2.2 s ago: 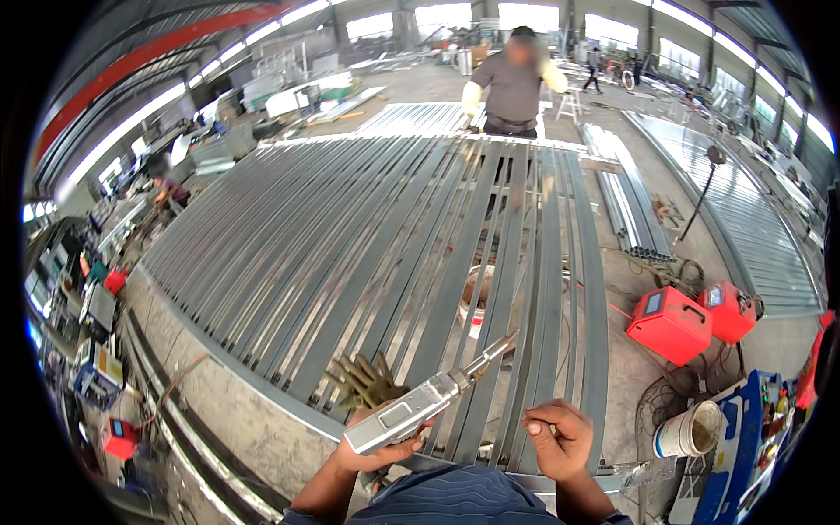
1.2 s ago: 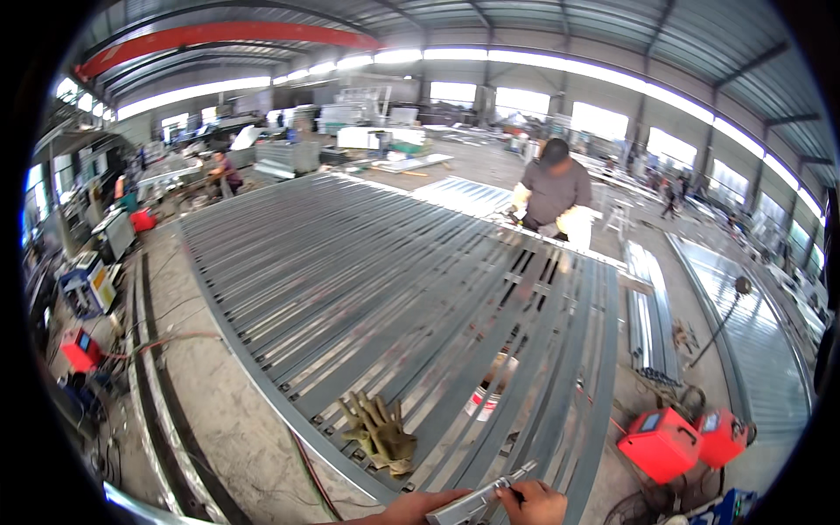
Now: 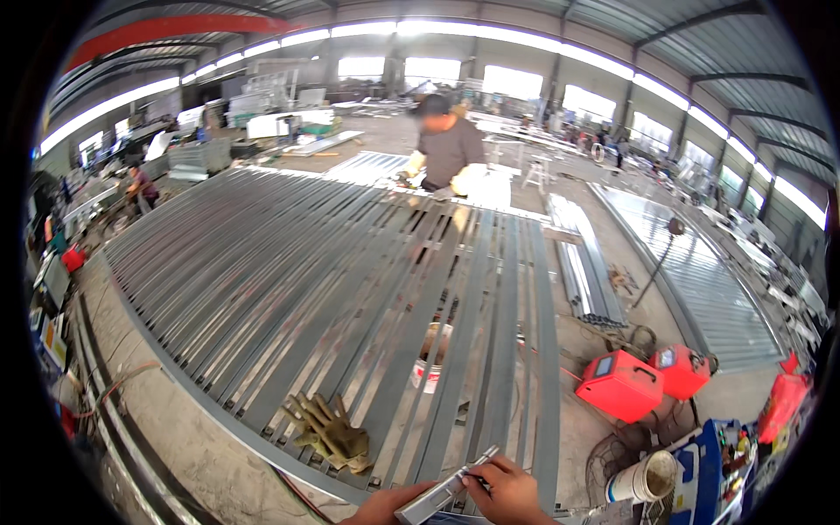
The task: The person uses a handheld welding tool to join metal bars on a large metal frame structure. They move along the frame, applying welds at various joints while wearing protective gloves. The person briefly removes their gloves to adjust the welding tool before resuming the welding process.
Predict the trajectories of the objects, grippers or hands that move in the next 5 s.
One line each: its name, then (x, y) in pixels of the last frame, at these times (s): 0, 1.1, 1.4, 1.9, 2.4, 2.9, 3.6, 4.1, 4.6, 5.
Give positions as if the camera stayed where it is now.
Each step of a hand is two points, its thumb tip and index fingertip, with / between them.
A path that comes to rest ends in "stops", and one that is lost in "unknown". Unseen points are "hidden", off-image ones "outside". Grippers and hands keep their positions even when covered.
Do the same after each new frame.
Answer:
right hand: (461, 483)/(470, 477) (463, 478)/(470, 470) (468, 476)/(476, 470) (467, 479)/(476, 471) (469, 481)/(479, 473) (471, 480)/(485, 473) (468, 488)/(480, 457) (469, 486)/(479, 456) (472, 486)/(483, 457) (471, 490)/(481, 463)

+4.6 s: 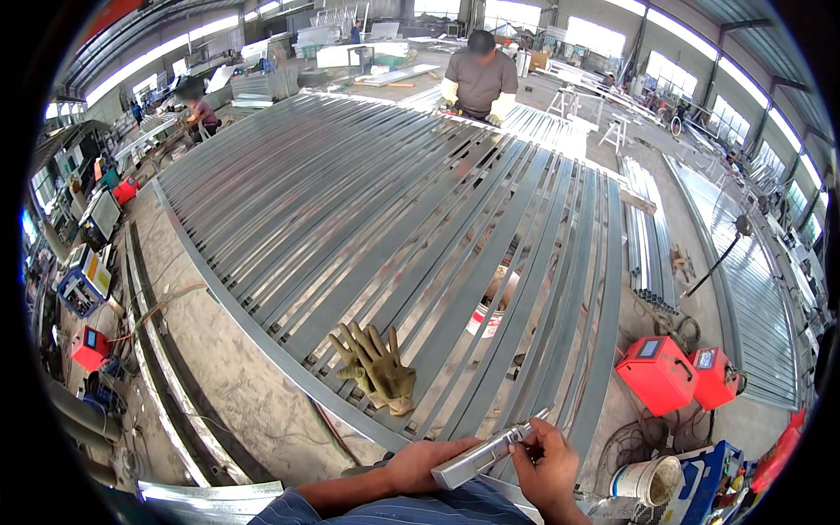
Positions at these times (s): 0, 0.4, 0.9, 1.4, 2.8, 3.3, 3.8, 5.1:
silver handheld welding gun: (483, 455) (479, 464) (463, 465) (465, 456) (476, 467) (475, 471) (479, 476) (483, 457)
left hand: (463, 476)/(481, 438) (460, 484)/(480, 441) (445, 485)/(458, 451) (441, 479)/(460, 447) (451, 486)/(474, 453) (454, 489)/(478, 454) (454, 492)/(481, 459) (461, 480)/(478, 449)
right hand: (513, 453)/(533, 424) (511, 457)/(530, 430) (492, 456)/(502, 442) (489, 457)/(503, 442) (504, 458)/(514, 448) (504, 460)/(515, 452) (508, 466)/(516, 457) (719, 302)/(713, 279)

